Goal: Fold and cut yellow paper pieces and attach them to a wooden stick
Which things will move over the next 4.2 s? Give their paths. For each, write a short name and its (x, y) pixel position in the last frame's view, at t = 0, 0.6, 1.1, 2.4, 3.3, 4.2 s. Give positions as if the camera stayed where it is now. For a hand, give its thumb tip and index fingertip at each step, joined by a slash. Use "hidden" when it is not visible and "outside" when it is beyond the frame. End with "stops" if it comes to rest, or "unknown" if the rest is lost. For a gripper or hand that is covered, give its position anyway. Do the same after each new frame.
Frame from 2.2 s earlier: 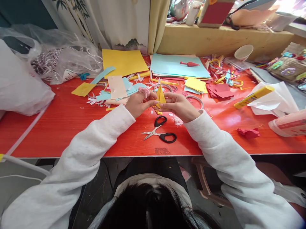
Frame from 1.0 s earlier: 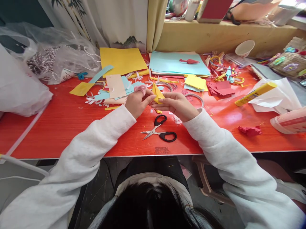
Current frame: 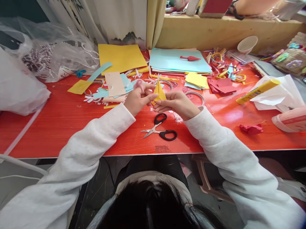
left hand: (158, 96)/(156, 90) (161, 93)/(154, 99) (161, 97)/(151, 101) (157, 93)/(148, 100) (157, 100)/(151, 105) (157, 103)/(153, 107)
right hand: (156, 102)/(154, 102) (155, 103)/(154, 104) (154, 106)/(154, 107) (163, 102)/(156, 98) (158, 99)/(160, 99) (157, 101)/(165, 96)

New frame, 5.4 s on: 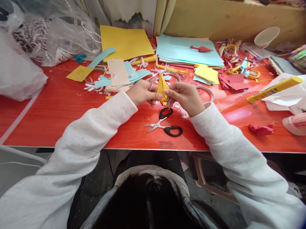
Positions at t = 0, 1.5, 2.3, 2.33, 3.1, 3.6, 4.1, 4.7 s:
folded yellow paper piece: (162, 88) (159, 85) (159, 87) (160, 88) (162, 91) (158, 100) (160, 98) (164, 91)
left hand: (163, 96)/(160, 100) (165, 87)/(162, 90) (166, 88)/(160, 90) (166, 88)/(160, 90) (168, 89)/(157, 87) (164, 93)/(160, 97) (166, 90)/(161, 94) (164, 90)/(164, 90)
right hand: (164, 92)/(168, 95) (162, 92)/(165, 97) (163, 93)/(164, 95) (163, 93)/(164, 94) (164, 94)/(165, 92) (159, 101)/(164, 105) (162, 99)/(165, 102) (166, 91)/(167, 91)

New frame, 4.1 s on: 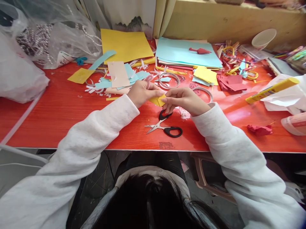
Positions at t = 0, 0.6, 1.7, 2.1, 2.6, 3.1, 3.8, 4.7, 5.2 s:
folded yellow paper piece: (159, 100) (163, 93) (167, 93) (165, 94) (164, 93) (165, 93) (164, 94) (163, 98) (163, 98)
left hand: (165, 92)/(161, 96) (163, 92)/(163, 91) (160, 90)/(164, 85) (160, 91)/(162, 89) (162, 89)/(164, 86) (161, 91)/(167, 86) (164, 85)/(163, 89) (161, 92)/(159, 97) (162, 88)/(157, 95)
right hand: (162, 100)/(164, 104) (166, 93)/(166, 93) (171, 90)/(168, 87) (168, 87)/(166, 89) (165, 90)/(164, 93) (168, 94)/(165, 91) (165, 92)/(165, 92) (161, 95)/(162, 99) (163, 93)/(164, 99)

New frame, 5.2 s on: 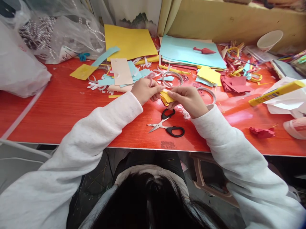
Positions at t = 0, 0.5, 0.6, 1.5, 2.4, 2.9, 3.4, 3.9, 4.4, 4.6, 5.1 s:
folded yellow paper piece: (166, 97) (168, 99) (168, 99) (167, 96) (165, 94) (170, 86) (168, 86) (167, 87) (168, 91) (169, 90) (168, 93)
left hand: (166, 86)/(161, 93) (166, 88)/(160, 97) (167, 87)/(160, 97) (165, 86)/(161, 91) (168, 79)/(159, 88) (168, 91)/(169, 85) (168, 91)/(172, 83) (166, 91)/(171, 82) (165, 91)/(171, 87) (164, 91)/(169, 88) (168, 92)/(170, 91)
right hand: (167, 92)/(167, 98) (165, 95)/(165, 99) (165, 94)/(166, 98) (167, 92)/(167, 97) (166, 95)/(166, 98) (170, 91)/(173, 91) (172, 88)/(170, 89) (174, 88)/(170, 86) (174, 92)/(171, 90) (174, 88)/(170, 92) (170, 90)/(169, 95)

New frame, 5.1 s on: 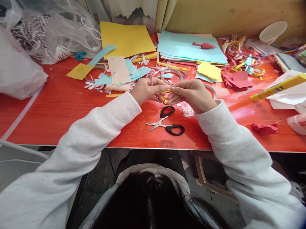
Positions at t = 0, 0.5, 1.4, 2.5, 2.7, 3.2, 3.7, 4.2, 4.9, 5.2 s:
left hand: (166, 89)/(169, 89) (162, 88)/(163, 88) (164, 91)/(167, 89) (163, 89)/(164, 88) (162, 87)/(163, 86) (162, 88)/(163, 87) (165, 87)/(164, 91) (168, 91)/(164, 96) (169, 96)/(169, 100) (168, 97)/(171, 100)
right hand: (168, 87)/(167, 93) (171, 81)/(170, 92) (166, 89)/(169, 95) (170, 88)/(171, 93) (174, 80)/(173, 89) (174, 79)/(174, 88) (169, 88)/(170, 92) stops

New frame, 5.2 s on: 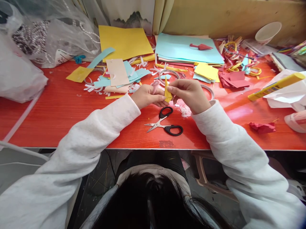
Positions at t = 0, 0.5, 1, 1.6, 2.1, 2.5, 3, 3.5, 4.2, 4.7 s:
folded yellow paper piece: (167, 92) (163, 90) (163, 89) (165, 90) (162, 95) (163, 96) (163, 94) (157, 90) (153, 102) (153, 103)
left hand: (166, 98)/(169, 101) (167, 93)/(163, 99) (165, 92)/(163, 97) (165, 90)/(161, 95) (165, 92)/(160, 95) (166, 92)/(159, 93) (162, 86)/(155, 91) (153, 76)/(150, 85) (154, 88)/(155, 90) unknown
right hand: (166, 88)/(168, 93) (164, 93)/(164, 92) (165, 93)/(164, 91) (165, 92)/(164, 94) (159, 100)/(160, 103) (158, 103)/(159, 106) (159, 102)/(161, 105) (178, 77)/(175, 85) (190, 81)/(189, 81) (196, 93)/(199, 95)

